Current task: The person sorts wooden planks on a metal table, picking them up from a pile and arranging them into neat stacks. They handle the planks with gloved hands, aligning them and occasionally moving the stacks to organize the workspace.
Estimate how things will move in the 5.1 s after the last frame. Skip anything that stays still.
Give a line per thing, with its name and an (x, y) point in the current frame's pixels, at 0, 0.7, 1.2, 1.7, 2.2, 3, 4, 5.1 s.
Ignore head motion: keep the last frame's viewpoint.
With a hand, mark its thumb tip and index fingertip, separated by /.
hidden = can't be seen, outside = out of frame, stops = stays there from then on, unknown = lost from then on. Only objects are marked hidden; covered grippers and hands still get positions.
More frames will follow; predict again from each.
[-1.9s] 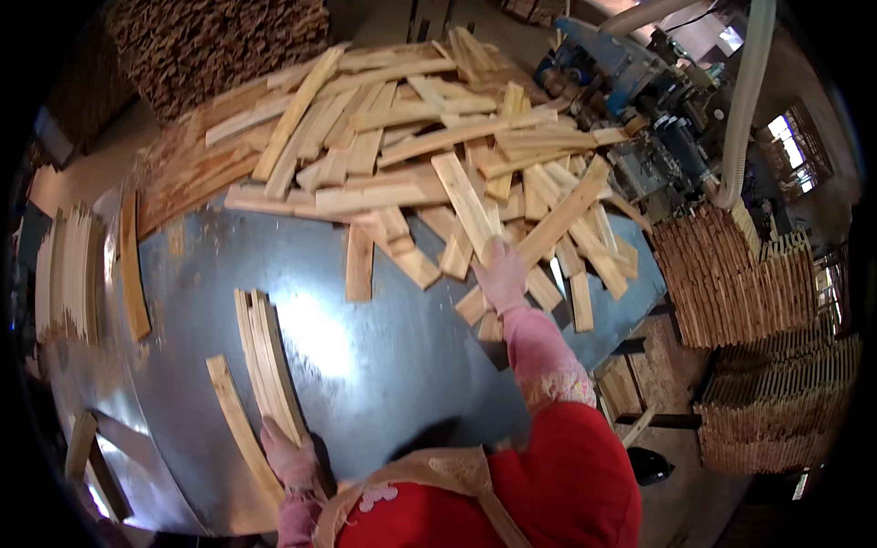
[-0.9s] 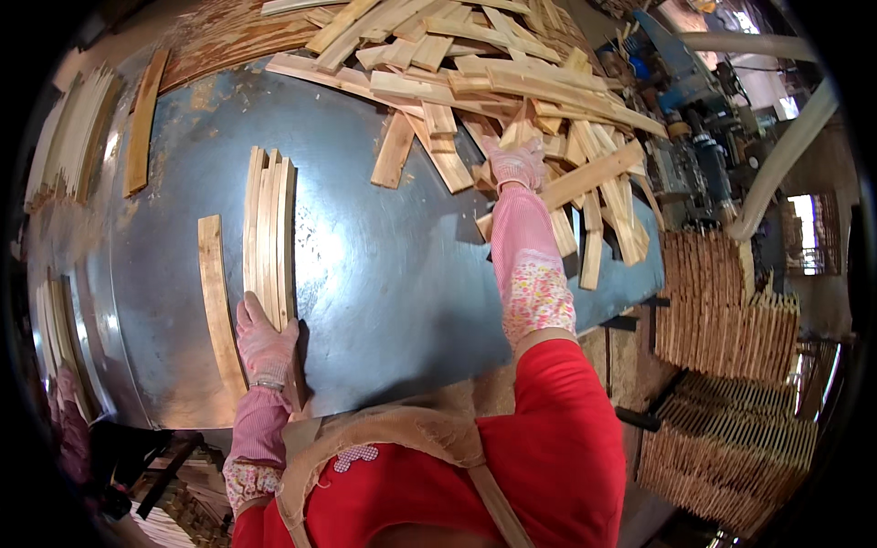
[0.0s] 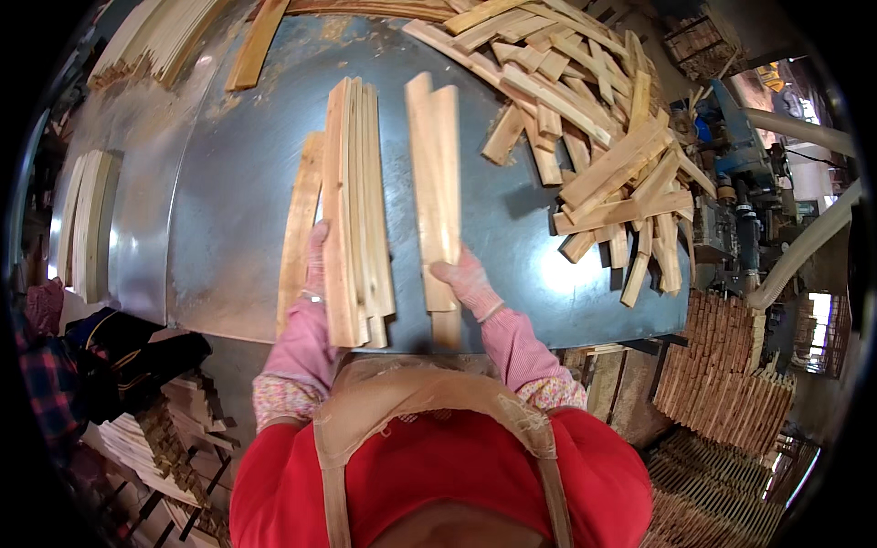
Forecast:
stack of pale wooden planks: (356, 205) (358, 221) (350, 235) (273, 258) (303, 126) stops
curved tan plank: (299, 219) (299, 219) (323, 219) hidden hidden hidden hidden hidden
pair of wooden planks: (436, 199) (408, 213) (384, 231) hidden hidden hidden hidden hidden
yellowish wooden plank: (486, 14) (486, 14) (486, 14) (486, 14) (486, 14) (514, 21) (441, 30) (420, 44)
whitish wooden plank: hidden hidden hidden (604, 74) (604, 74) (604, 74) (581, 61) (505, 105)
left hand: (327, 223)/(364, 217) (382, 287)/(339, 240) (307, 263)/(303, 256) (247, 288)/(233, 284) (429, 53)/(413, 31) (488, 56)/(475, 28) (395, 87)/(384, 46) (348, 78)/(364, 41)
right hand: (430, 265)/(435, 245) (405, 252)/(429, 233) (373, 271)/(393, 234) (340, 268)/(340, 240) (577, 71)/(599, 89) (561, 77)/(570, 80) (567, 88)/(594, 90) (588, 183)/(584, 145)

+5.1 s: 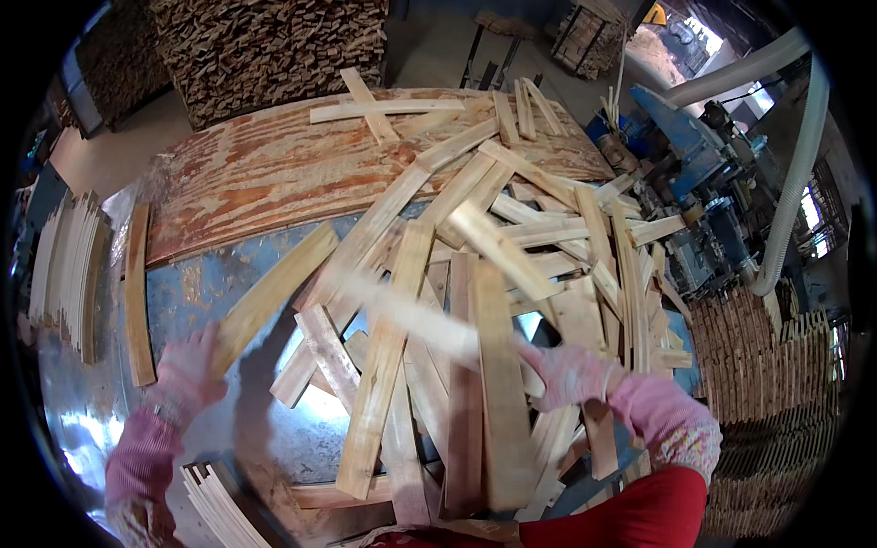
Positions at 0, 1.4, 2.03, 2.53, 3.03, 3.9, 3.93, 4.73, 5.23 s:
yellowish wooden plank: (267, 301) (312, 151) (317, 169) (266, 351) (246, 272) (337, 285) (350, 321) (312, 199) (267, 402)
whitish wooden plank: (404, 315) (515, 148) (448, 155) (497, 201) (521, 156) (489, 230) (492, 261) (419, 179) (384, 329)
left hand: (218, 388)/(210, 326) (294, 210)/(277, 187) (267, 226)/(271, 184) (218, 452)/(198, 405) (225, 375)/(196, 321) (277, 368)/(273, 310) (274, 391)/(269, 332) (309, 259)/(288, 223) (256, 479)/(223, 425)
right hand: (535, 404)/(518, 343) (536, 188)/(556, 170) (476, 207)/(489, 178) (579, 281)/(587, 229) (548, 201)/(563, 178) (557, 313)/(560, 266) (562, 327)/(563, 277) (443, 246)/(461, 217) (499, 390)/(470, 332)

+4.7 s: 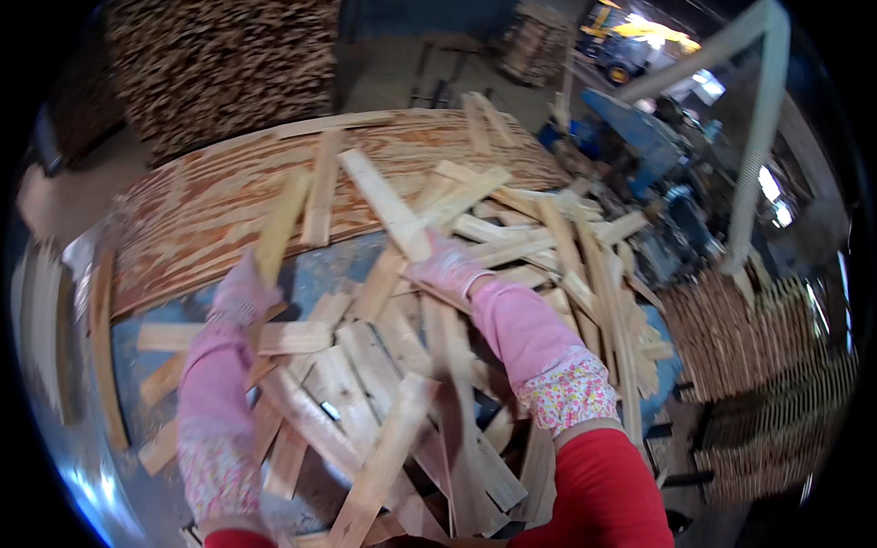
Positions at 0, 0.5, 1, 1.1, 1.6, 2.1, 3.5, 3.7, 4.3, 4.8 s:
stack of pale wooden planks: (212, 542) (212, 542) (212, 542) (212, 542) (212, 542) (212, 542) (212, 542) outside outside outside
yellowish wooden plank: (278, 233) (257, 439) (213, 452) (205, 452) (222, 439) (132, 322) outside outside hidden hidden
whitish wooden plank: (385, 203) (365, 373) (272, 231) (234, 222) (264, 247) (322, 239) hidden hidden hidden hidden
long tan plank: (386, 459) (386, 459) (386, 459) (386, 459) (386, 459) (386, 459) (338, 502) outside outside outside
left hand: (280, 295)/(255, 259) (257, 528)/(213, 475) outside/(215, 519) outside/(215, 518) (280, 543)/(226, 510) (163, 405)/(128, 379) outside outside unknown
right hand: (416, 271)/(431, 239) (492, 412)/(454, 357) (334, 304)/(344, 245) (289, 282)/(302, 230) (338, 292)/(335, 246) (382, 303)/(396, 252) (343, 480)/(348, 483) (323, 537)/(335, 528) outside outside

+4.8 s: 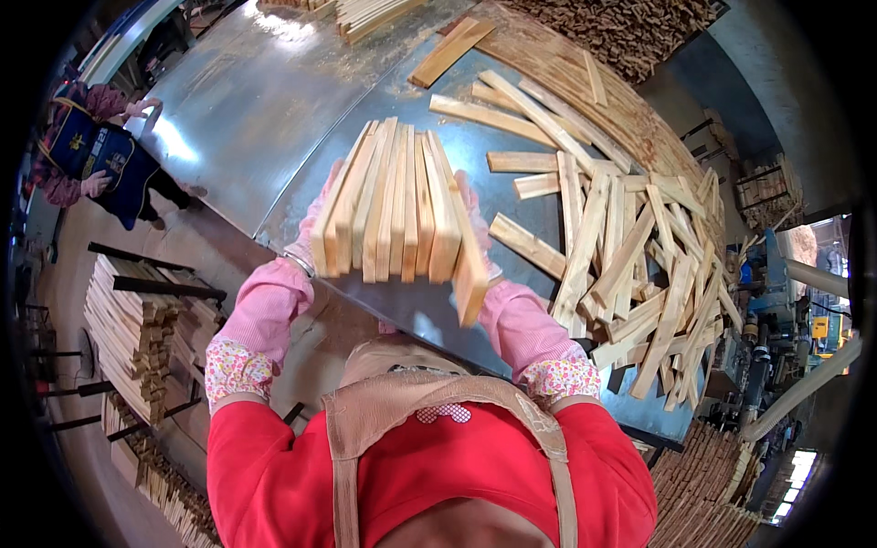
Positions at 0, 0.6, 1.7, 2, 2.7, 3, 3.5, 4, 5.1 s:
stack of pale wooden planks: (395, 199) (389, 230) (259, 143) (257, 128) (243, 137) (243, 137) (243, 137) (243, 137) hidden
long tan plank: (469, 253) (427, 239) (287, 158) (307, 142) (314, 170) (384, 149) (409, 189) (359, 282) (317, 203)
pale wooden plank: hidden (356, 229) (212, 210) (255, 244) (265, 250) (168, 395) (289, 509) hidden hidden
left hand: (366, 195)/(364, 165) (349, 273)/(350, 264) (199, 282)/(192, 272) (240, 333)/(231, 319) (258, 346)/(246, 331) (261, 461)/(249, 462) (297, 500)/(303, 501) (312, 338)/(288, 318) (482, 245)/(485, 237)
right hand: (462, 184)/(444, 181) (418, 252)/(430, 240) (269, 163)/(297, 156) (283, 169)/(291, 173) (304, 173)/(322, 145) (361, 154)/(375, 155) (402, 205)/(404, 189) (388, 274)/(375, 264) (505, 262)/(526, 258)

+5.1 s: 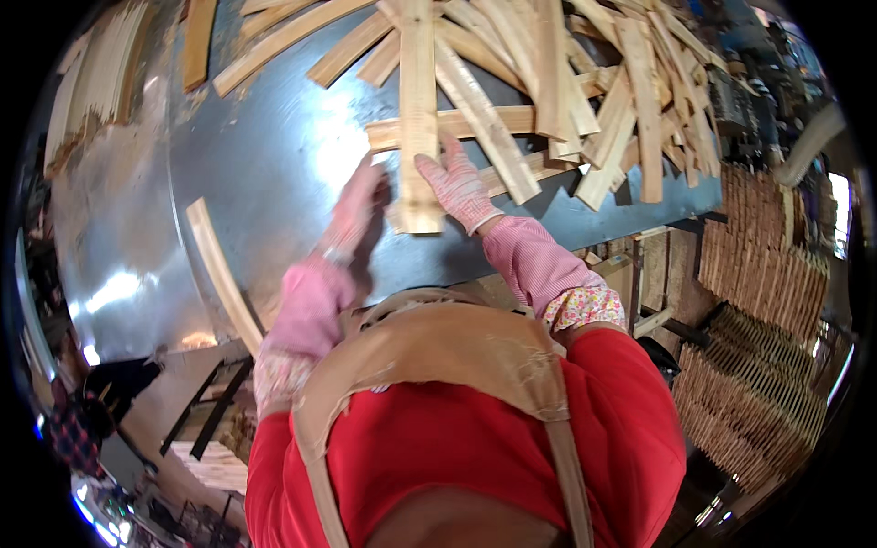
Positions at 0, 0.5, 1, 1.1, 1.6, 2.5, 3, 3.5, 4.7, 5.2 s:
knotted pale plank: (418, 116) (268, 193) (229, 261) (228, 283) stops
curved pale plank: (480, 110) (422, 57) (264, 206) (261, 197) (241, 128) (272, 49) (316, 4) (274, 109) (263, 160) (270, 152)
smooth pale plank: outside outside outside outside (325, 0) (227, 6) stops
pinkish wooden plank: hidden hidden outside outside outside outside outside (294, 0) (274, 155) hidden
orange-brown plank: (288, 38) (288, 38) (288, 38) (288, 38) (288, 38) (288, 38) (342, 25) (304, 111) (271, 159) hidden
brown wooden plank: hidden hidden outside outside outside outside outside outside (381, 21) (522, 58)
left hand: (375, 177)/(374, 160) (268, 269)/(264, 260) (262, 319)/(226, 314) (273, 291)/(240, 278) (305, 188)/(269, 174) (274, 152)/(238, 131) (280, 98)/(261, 64) (266, 234)/(233, 209) (309, 227)/(266, 209) (305, 228)/(266, 206)
right hand: (414, 170)/(436, 140) (456, 124)/(482, 89) (276, 232)/(290, 194) (268, 220)/(279, 194) (401, 2)/outside outside outside (342, 5)/outside (382, 101)/(395, 77) (523, 148)/(526, 121)

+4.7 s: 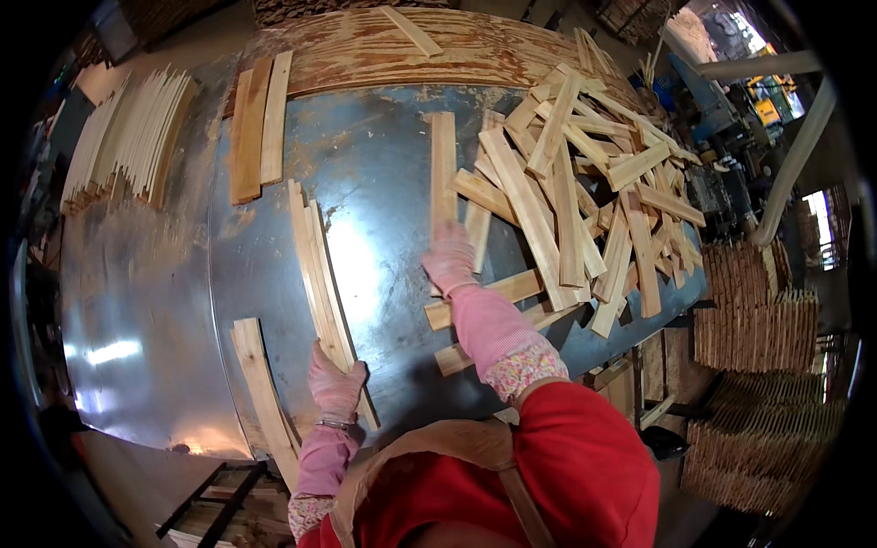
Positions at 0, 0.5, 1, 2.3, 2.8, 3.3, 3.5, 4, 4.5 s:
curved pale plank: (312, 295) (318, 287) hidden (394, 311) (374, 317) (364, 306) (361, 285) stops
brown wooden plank: (443, 185) (561, 232) (689, 364) hidden hidden hidden hidden hidden hidden
pale pinkish plank: (528, 212) (528, 212) hidden (540, 211) (438, 286) (393, 299) stops
light tan plank: hidden hidden hidden (583, 180) (583, 180) (568, 180) (553, 193) (384, 254) (405, 317)
curved cream planks: hidden hidden hidden hidden hidden (639, 143) (639, 143) (551, 102) (481, 106)
left hand: (358, 364)/(313, 342) (353, 365)/(313, 339) (457, 348)/(437, 316) (437, 363)/(397, 353) (405, 386)/(363, 367) (433, 348)/(409, 320) (504, 280)/(481, 243) (400, 342)/(365, 338) (418, 390)/(364, 374)
right hand: (423, 250)/(434, 227) (547, 296)/(548, 271) (650, 375)/(654, 371) (528, 259)/(538, 230) (449, 336)/(444, 322) (572, 173)/(579, 181) (554, 193)/(555, 194) (532, 127)/(522, 103) (449, 127)/(432, 115)

